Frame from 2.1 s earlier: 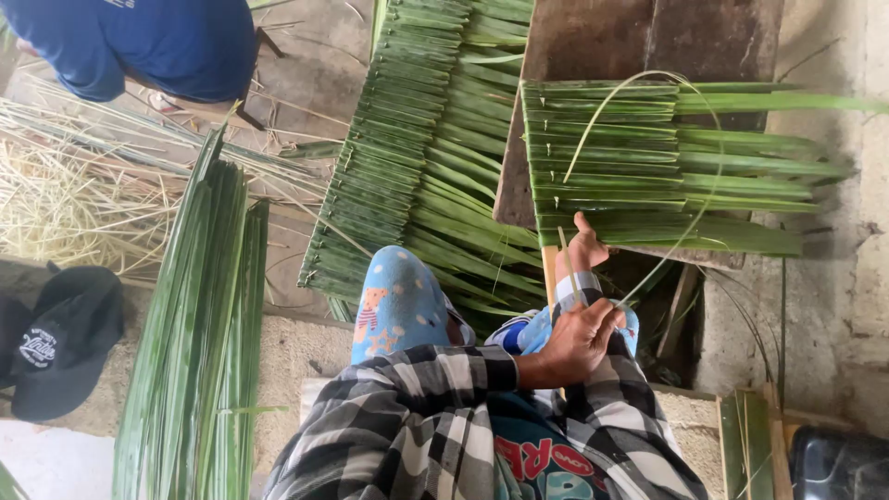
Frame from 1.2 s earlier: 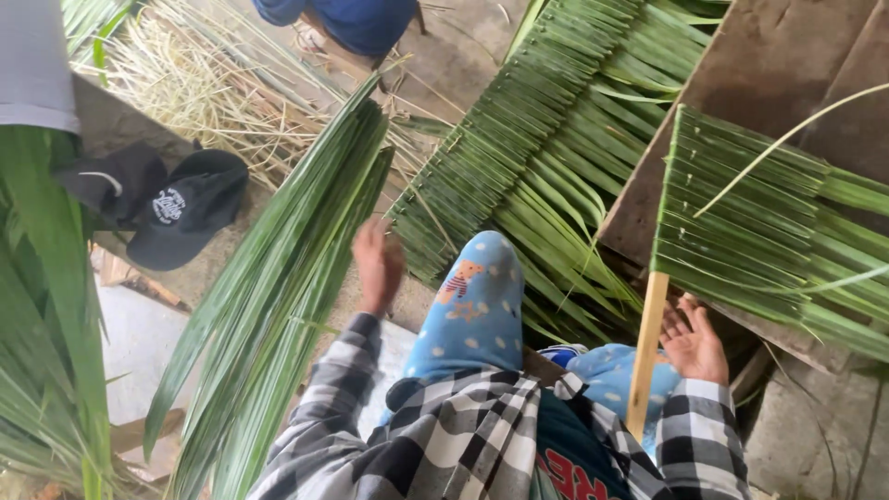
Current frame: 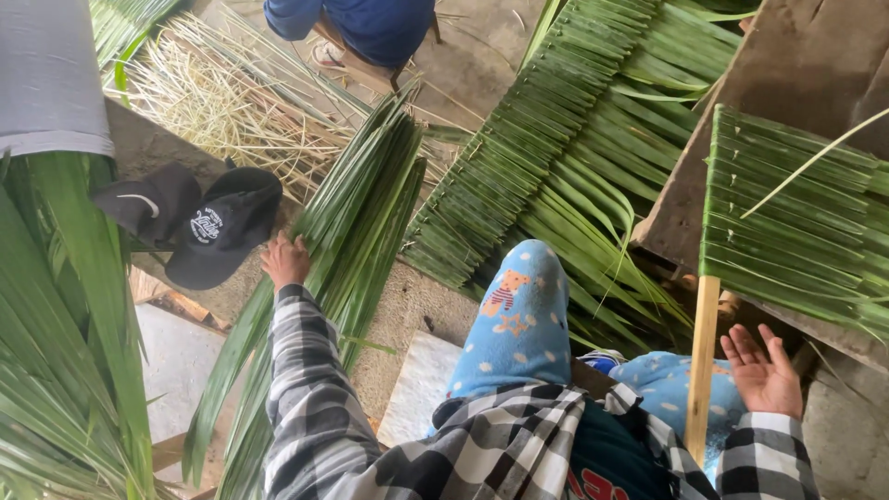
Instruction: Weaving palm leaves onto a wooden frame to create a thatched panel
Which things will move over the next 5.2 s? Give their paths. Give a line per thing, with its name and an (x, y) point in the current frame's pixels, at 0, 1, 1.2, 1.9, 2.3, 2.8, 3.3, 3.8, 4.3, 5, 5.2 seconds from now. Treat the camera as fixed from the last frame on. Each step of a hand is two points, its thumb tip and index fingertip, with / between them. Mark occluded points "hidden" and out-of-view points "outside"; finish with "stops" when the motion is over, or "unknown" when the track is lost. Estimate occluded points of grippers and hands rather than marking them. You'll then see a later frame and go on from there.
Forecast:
long green palm leaf: (303, 250) (332, 238) (416, 278) (438, 297) (456, 301) (454, 312) (444, 326) (503, 315) (506, 319) (498, 316) (494, 318)
left hand: (299, 235)/(284, 233) (364, 228)/(335, 212) (432, 285)/(411, 256) (554, 251)/(547, 212) (564, 253)/(551, 252) (568, 264)/(558, 261) (564, 297)/(546, 309) (568, 264)/(560, 286) (579, 273)/(566, 290) (562, 284)/(558, 296) (557, 275)/(554, 284)
right hand: (779, 337)/(765, 327) (782, 337)/(777, 330) (639, 218)/(635, 200) (614, 226)/(617, 223) (673, 207)/(666, 194) (648, 216)/(650, 213) (616, 250)/(611, 250) (661, 210)/(657, 211) (667, 209)/(661, 208) (643, 213)/(634, 217) (661, 217)/(656, 208)

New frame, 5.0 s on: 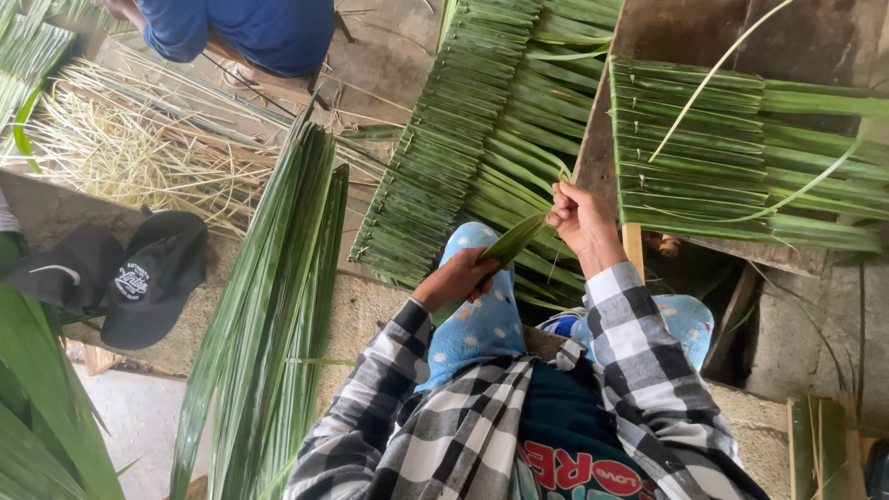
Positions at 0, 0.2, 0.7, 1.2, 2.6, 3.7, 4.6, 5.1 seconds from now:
long green palm leaf: (444, 308) (438, 312) (438, 306) (457, 294) (462, 302) (437, 336) (416, 358) (419, 357)
left hand: (496, 265)/(495, 276) (489, 257)/(490, 266) (486, 253)/(486, 263) (513, 232)/(513, 233) (519, 232)/(510, 225) (381, 221)/(376, 225) (308, 292)/(307, 296) (332, 299)/(329, 302)
right hand: (561, 177)/(554, 184) (574, 179)/(571, 171) (529, 214)/(532, 191) (520, 228)/(522, 221) (532, 224)/(530, 226) (447, 290)/(451, 281) (452, 297)/(457, 286) (450, 298)/(456, 284)

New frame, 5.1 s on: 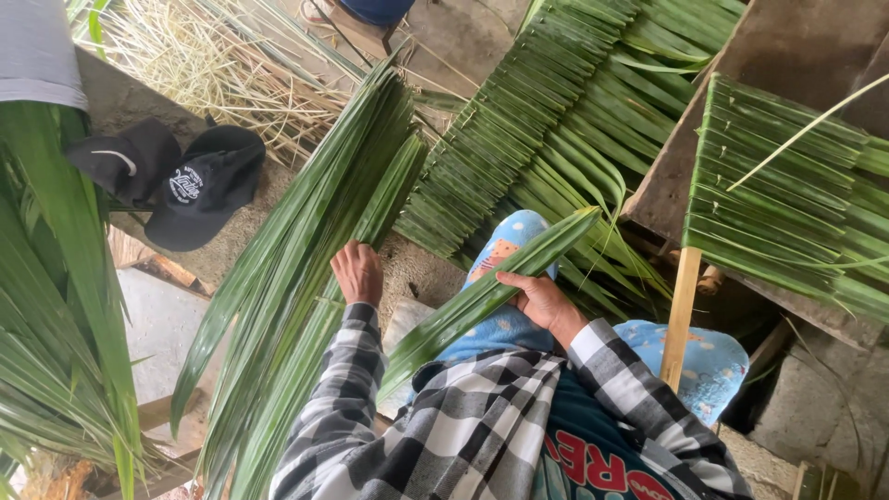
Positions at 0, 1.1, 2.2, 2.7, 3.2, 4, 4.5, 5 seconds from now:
narrow dark green palm leaf: hidden hidden (267, 256) (267, 256) (269, 219) (262, 231) stops
broad green palm leaf: (340, 285) (346, 276) (354, 262) stops
left hand: (369, 251)/(367, 252) (382, 235)/(361, 225) (349, 208)/(333, 200) (320, 208)/(293, 199) (289, 176)/(279, 178) (306, 175)/(279, 167) (312, 185)/(314, 185) (349, 202)/(345, 184)
right hand: (493, 276)/(500, 265) (497, 274)/(503, 265) (504, 276)/(510, 267) (508, 274)/(514, 269) (506, 271)/(512, 266) (500, 266)/(505, 260) (496, 268)/(500, 260) (487, 257)/(494, 249)

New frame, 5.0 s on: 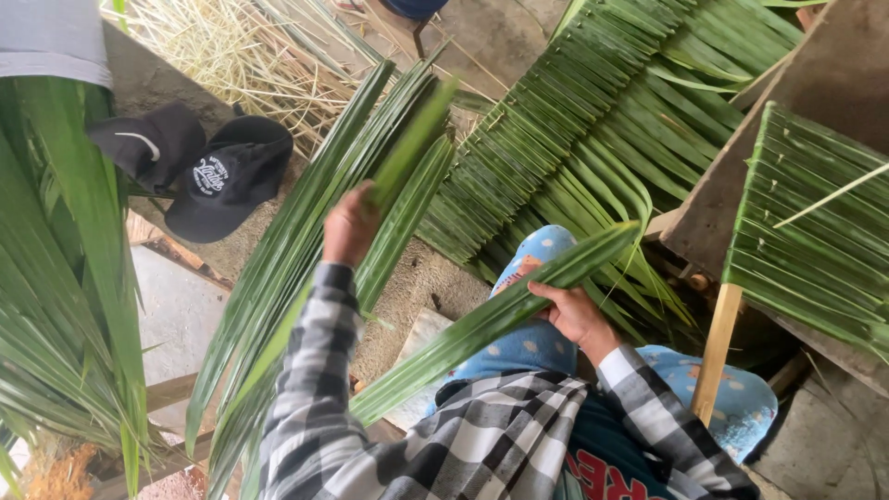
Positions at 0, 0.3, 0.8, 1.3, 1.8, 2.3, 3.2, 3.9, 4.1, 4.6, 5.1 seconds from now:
long green palm leaf: (465, 337) (487, 313) (527, 295) (545, 296) (505, 291) (587, 256) (591, 262) (586, 259) (589, 254) (571, 261) (705, 307)
long green palm leaf: (331, 257) (408, 311) (435, 316) (450, 315) (499, 270) (589, 242) (594, 251) (589, 248) (592, 242) (573, 251) (714, 299)
left hand: (378, 205)/(376, 186) (471, 277)/(493, 242) (524, 281)/(536, 254) (538, 287)/(549, 260) (646, 350)/(657, 290) (699, 315)/(723, 287) (703, 315)/(738, 293) (702, 288)/(703, 274) (691, 283)/(676, 279) (714, 289)/(673, 288) (695, 282)/(672, 288)
right hand: (523, 279)/(528, 269) (530, 262)/(532, 251) (540, 274)/(542, 264) (562, 260)/(564, 258) (685, 303)/(669, 306) (763, 314)/(745, 310) (777, 311)/(746, 316) (720, 294)/(712, 306) (728, 287)/(722, 299) (702, 291)/(700, 303) (704, 288)/(701, 300)

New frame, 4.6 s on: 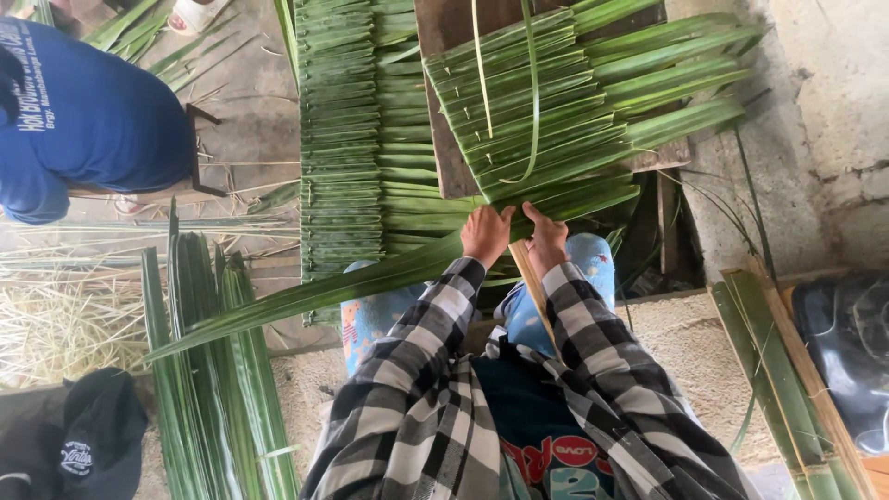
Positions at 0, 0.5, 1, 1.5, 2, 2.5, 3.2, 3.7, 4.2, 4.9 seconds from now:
thatched palm panel on wooden slat: (558, 108) (558, 108) (554, 113) (548, 109) (543, 111) (538, 111) (542, 112) (545, 112) (544, 112) (552, 113)
long green palm leaf: (417, 267) (537, 215) (555, 214) (550, 209) (546, 216) (537, 208) (537, 204) (545, 193) (548, 192) hidden
long green palm leaf: (411, 258) (537, 204) (554, 203) (548, 199) (544, 203) (535, 198) (535, 193) (541, 182) (545, 181) hidden
thin pale stitching strip: (475, 11) (475, 11) (475, 11) (475, 11) (475, 11) (475, 11) (475, 11) (475, 11) (475, 11) outside
left hand: (515, 207)/(496, 226) (510, 207)/(504, 221) (512, 204)/(510, 216) (502, 198)/(501, 206) (490, 197)/(495, 197) (478, 238)/(510, 242) (471, 230)/(515, 239) (486, 188)/(483, 206) (486, 190)/(482, 206) (485, 132)/(478, 126)
right hand: (526, 205)/(540, 211) (525, 202)/(536, 209) (567, 181)/(548, 203) (576, 184)/(584, 204) (571, 187)/(566, 214) (559, 185)/(563, 221) (558, 164)/(569, 196) (558, 150)/(578, 184) (555, 165)/(562, 193) (517, 186)/(531, 200)

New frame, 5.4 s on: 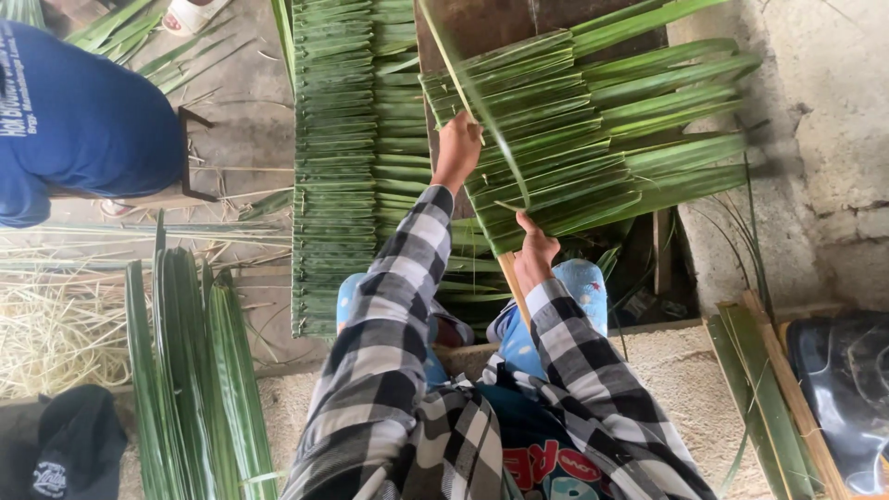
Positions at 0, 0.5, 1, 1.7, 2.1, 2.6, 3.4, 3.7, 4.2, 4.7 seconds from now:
thatched palm panel on wooden slat: (556, 139) (555, 138) (555, 141) (555, 141) (556, 155) (547, 155) (538, 157) stops
thin pale stitching strip: (438, 35) (506, 119) (511, 127) (517, 26) (521, 52) (646, 115) (563, 161) (556, 172) (548, 173) (533, 169)
left hand: (481, 127)/(478, 130) (497, 213)/(495, 208) (500, 212)/(500, 212) (507, 210)/(501, 219) (479, 238)/(477, 233) (495, 238)/(503, 241) (478, 262)/(481, 257) (479, 262)/(485, 263) (484, 264)/(488, 264) (493, 269)/(492, 270)
right hand: (521, 212)/(536, 223) (522, 213)/(539, 215) (523, 216)/(539, 217) (524, 220)/(538, 226) (522, 226)/(535, 241) (512, 213)/(526, 225) (506, 217)/(524, 233) (502, 261)/(506, 232) (499, 267)/(506, 237) (498, 220)/(520, 237)

